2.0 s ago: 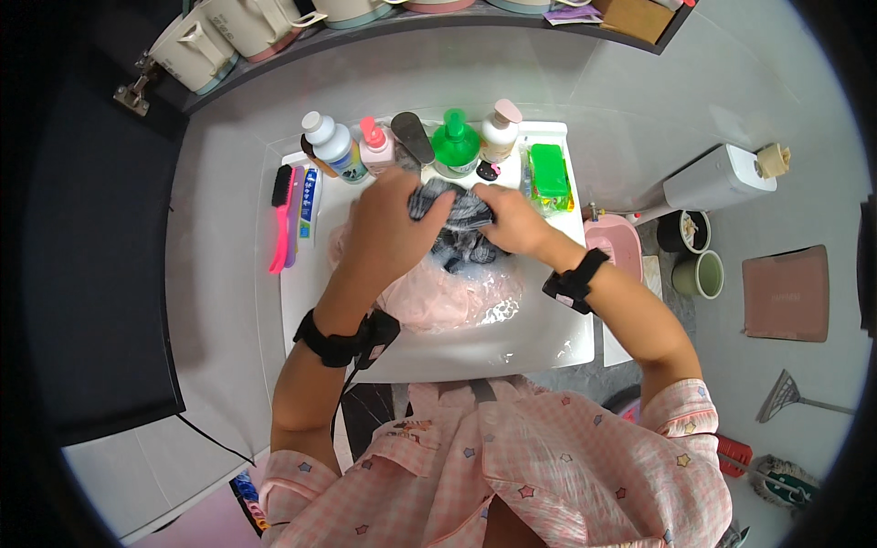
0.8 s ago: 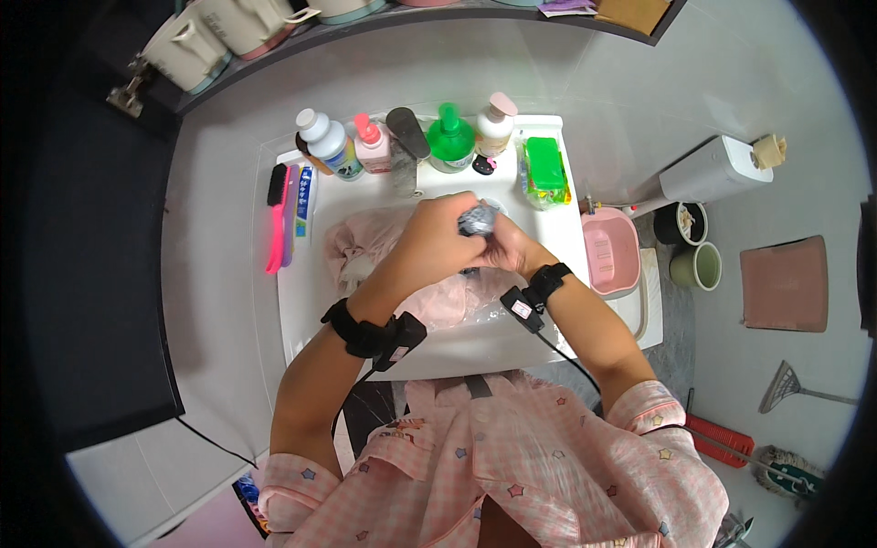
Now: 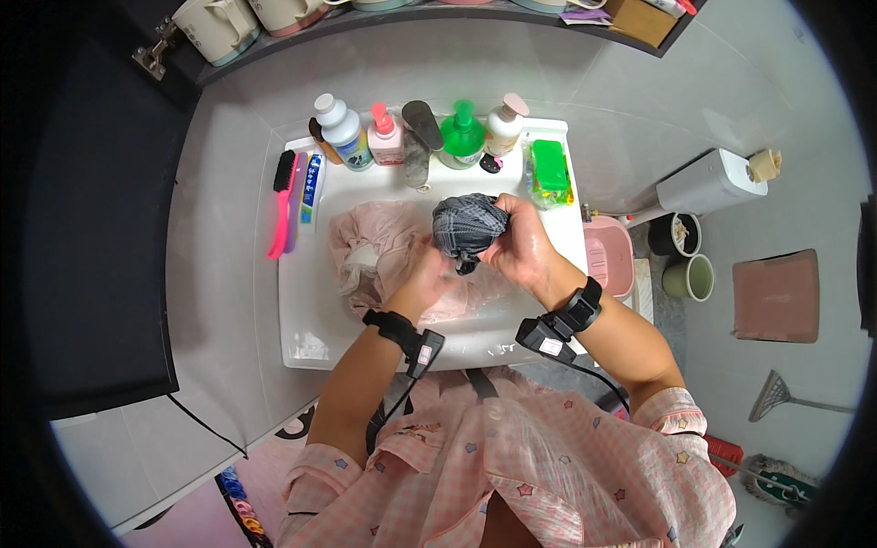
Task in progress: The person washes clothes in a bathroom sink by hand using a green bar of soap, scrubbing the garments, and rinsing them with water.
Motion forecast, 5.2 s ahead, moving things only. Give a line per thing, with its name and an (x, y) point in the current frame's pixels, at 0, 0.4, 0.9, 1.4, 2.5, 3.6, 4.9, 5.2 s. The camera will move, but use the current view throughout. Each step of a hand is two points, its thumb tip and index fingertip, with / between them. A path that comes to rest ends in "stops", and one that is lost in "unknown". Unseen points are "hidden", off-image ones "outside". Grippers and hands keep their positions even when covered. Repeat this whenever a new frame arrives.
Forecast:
dark gray plaid garment: (467, 227) (465, 258) (449, 256) (455, 254) (445, 245) (460, 236) (449, 251) (470, 259)
left hand: (437, 229)/(448, 233) (420, 214)/(455, 214) (437, 203)/(449, 216) (441, 219)/(461, 223) (413, 225)/(434, 231) (463, 206)/(439, 184) (459, 228)/(458, 240) (492, 251)/(477, 250)
right hand: (494, 203)/(473, 206) (485, 229)/(458, 251) (459, 287)/(456, 274) (476, 288)/(472, 273) (460, 252)/(460, 214) (475, 275)/(476, 257) (426, 331)/(420, 323) (442, 336)/(438, 329)

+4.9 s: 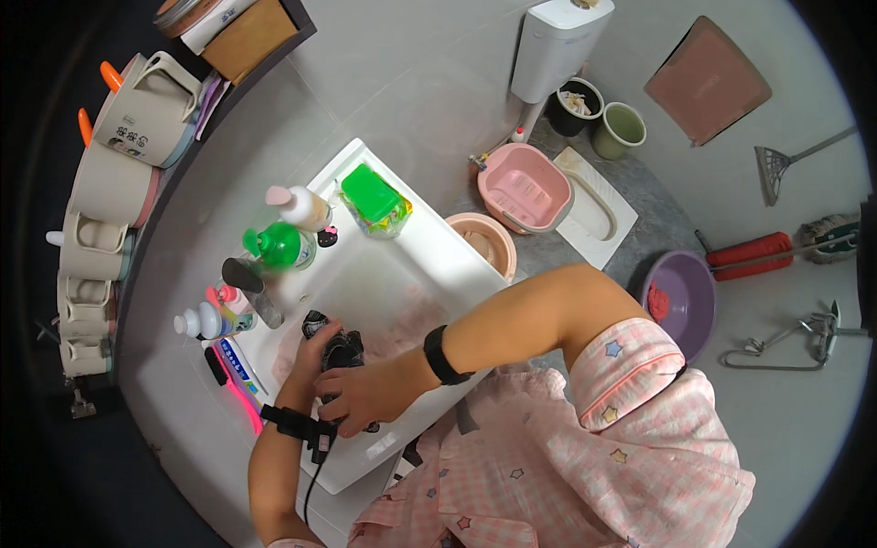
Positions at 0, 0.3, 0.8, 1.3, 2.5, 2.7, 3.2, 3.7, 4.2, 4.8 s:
dark gray plaid garment: (338, 351) (369, 333) (393, 317) (659, 352) hidden hidden hidden hidden hidden hidden
pink garment with white trim: (384, 340) (384, 340) (384, 340) (384, 340) (341, 350) (346, 347) (342, 349) (341, 352) (341, 364) (294, 358)
left hand: (335, 322)/(346, 328) (380, 312)/(372, 318) (354, 307)/(390, 307) (665, 338)/(657, 325) (349, 370)/(326, 360) (357, 376)/(337, 364) (353, 372)/(316, 353) (283, 376)/(278, 369) (287, 369)/(284, 359) (199, 388)/(190, 394)
right hand: (369, 425)/(356, 427) (398, 408)/(390, 406) (409, 270)/(418, 249) (681, 353)/(685, 350) (382, 387)/(342, 369) (388, 362)/(361, 346) (312, 345)/(309, 341) (324, 294)/(324, 285) (337, 329)/(300, 299) (297, 294)/(297, 289)

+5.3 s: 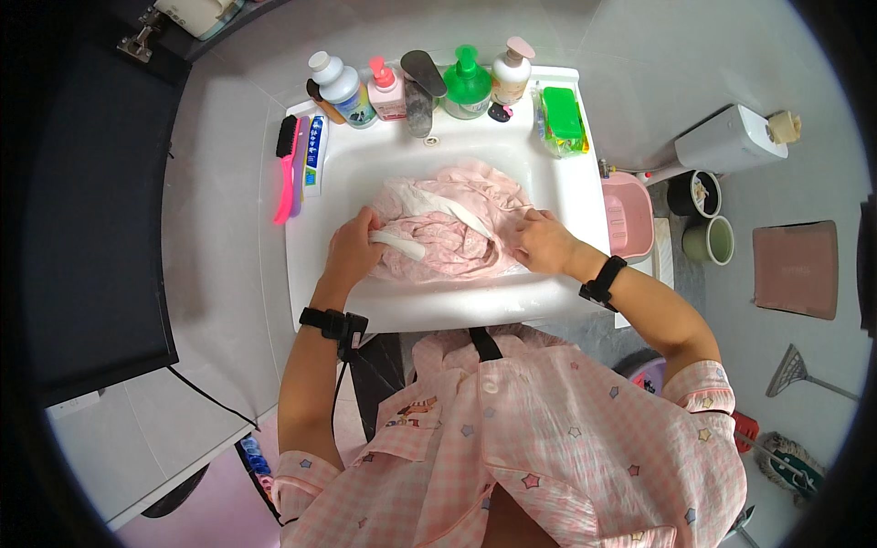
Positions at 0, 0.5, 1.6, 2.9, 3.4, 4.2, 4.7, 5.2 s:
pink garment with white trim: (449, 226) (450, 225) (480, 216) (500, 216) (490, 211) (467, 202) (461, 209) (441, 207)
green soap bar in wrapper: (562, 119) (562, 119) (562, 119) (562, 119) (562, 112) (564, 124) (570, 177) (470, 193)
left hand: (383, 240)/(374, 230) (409, 280)/(391, 261) (453, 245)/(450, 226) (450, 192)/(463, 183) (461, 183)/(458, 182) (445, 180)/(459, 168) (431, 186)/(456, 176) (436, 187)/(467, 178)
right hand: (513, 252)/(511, 240) (489, 237)/(494, 229) (533, 161)/(514, 167) (520, 251)/(519, 239) (552, 125)/(585, 125) (555, 123)/(566, 120) (592, 162)/(556, 149) (457, 177)/(476, 143)

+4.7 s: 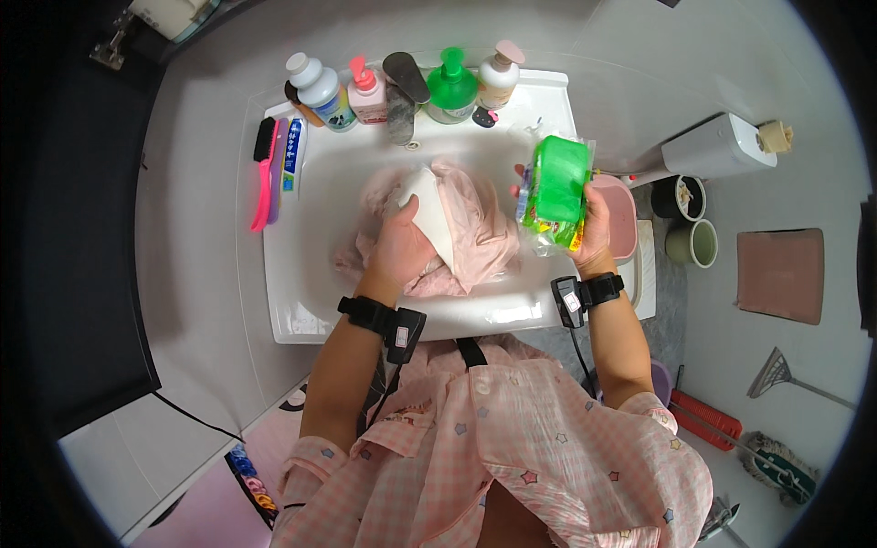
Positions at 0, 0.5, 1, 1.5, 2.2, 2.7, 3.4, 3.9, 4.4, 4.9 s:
pink garment with white trim: (445, 229) (422, 227) (421, 230) (424, 228) (448, 227) (438, 237) (443, 231) (456, 237) (421, 229) (445, 219)
green soap bar in wrapper: (558, 189) (454, 202) (435, 218) (506, 238) (518, 232) (526, 233) (521, 194) (540, 190) (526, 212) (511, 211)
left hand: (414, 194)/(440, 184) (419, 196)/(451, 187) (383, 174)/(426, 170) (415, 245)/(403, 233) (447, 165)/(445, 163) (458, 226)/(452, 222) (420, 264)/(409, 247) (409, 219)/(400, 230) (470, 204)/(456, 176) (413, 154)/(442, 164)
right hand: (582, 175)/(545, 159) (441, 185)/(461, 150) (424, 215)/(434, 167) (496, 225)/(493, 214) (517, 202)/(499, 195) (518, 193)/(499, 191) (521, 155)/(519, 153) (529, 158)/(528, 152) (521, 168)/(494, 169) (501, 170)/(503, 171)

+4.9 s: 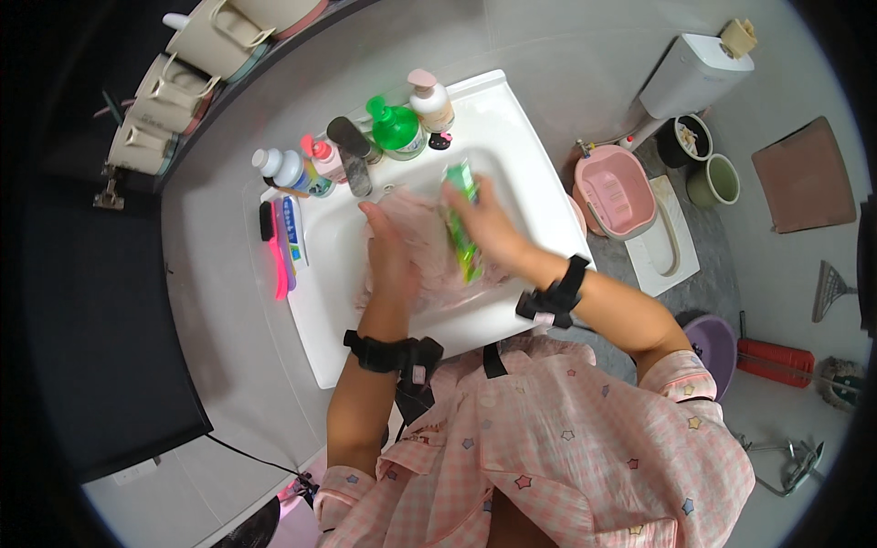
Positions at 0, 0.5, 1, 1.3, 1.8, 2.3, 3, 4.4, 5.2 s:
pink garment with white trim: (418, 247) (395, 230) (372, 224) (352, 231) (362, 236) (370, 229) (401, 227) (380, 227) (405, 215)
green soap bar in wrapper: (462, 222) (424, 215) (412, 229) (396, 236) (404, 232) (382, 255) (423, 267) (404, 235) (369, 220)
left hand: (367, 202)/(404, 199) (364, 208)/(399, 193) (320, 204)/(358, 179) (297, 216)/(341, 188) (301, 227)/(343, 199) (357, 223)/(378, 215) (418, 212)/(410, 191) (394, 222)/(375, 198) (344, 213)/(370, 192)
right hand: (445, 188)/(460, 186) (412, 207)/(443, 182) (405, 202)/(429, 203) (388, 212)/(415, 206) (385, 235)/(415, 194) (373, 240)/(390, 214) (397, 218)/(382, 220) (399, 210)/(405, 194) (367, 225)/(387, 190)

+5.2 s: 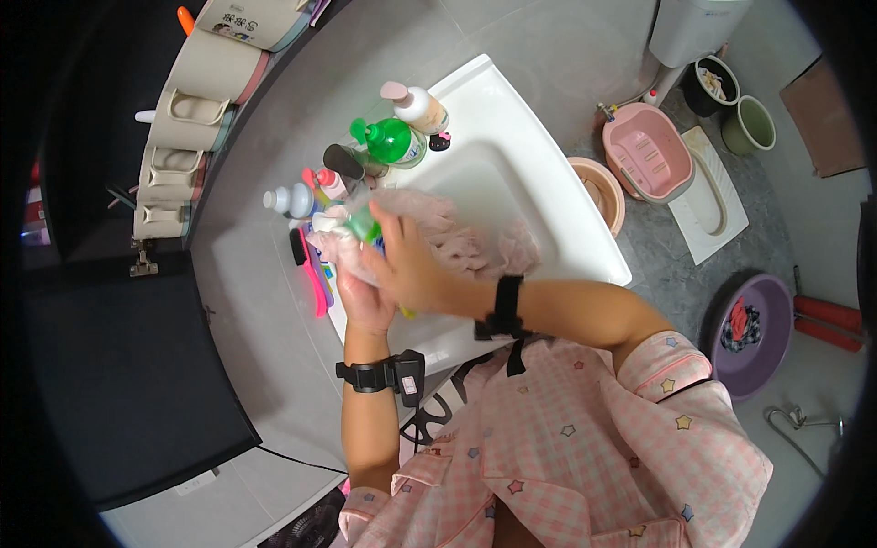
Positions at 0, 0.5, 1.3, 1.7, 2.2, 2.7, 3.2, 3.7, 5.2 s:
pink garment with white trim: (404, 230) (371, 247) (371, 240) (374, 239) (416, 248) (422, 255) (393, 254) (405, 264) (394, 278)
green soap bar in wrapper: (373, 240) (392, 238) (404, 237) (425, 267) (389, 270) (395, 277) (432, 244) (406, 251) (430, 239)
left hand: (344, 240)/(367, 214) (346, 242)/(368, 218) (307, 214)/(347, 197) (293, 226)/(330, 202) (363, 253)/(386, 241) (367, 257)/(377, 246) (367, 246)/(380, 236) (381, 254)/(391, 245) (379, 282)/(376, 261)
right hand: (370, 246)/(387, 206) (385, 236)/(406, 207) (398, 239)/(409, 201) (430, 236)/(439, 231) (386, 262)/(391, 230) (387, 275)/(401, 235) (426, 221)/(418, 221) (402, 260)/(412, 224) (414, 221)/(424, 207)

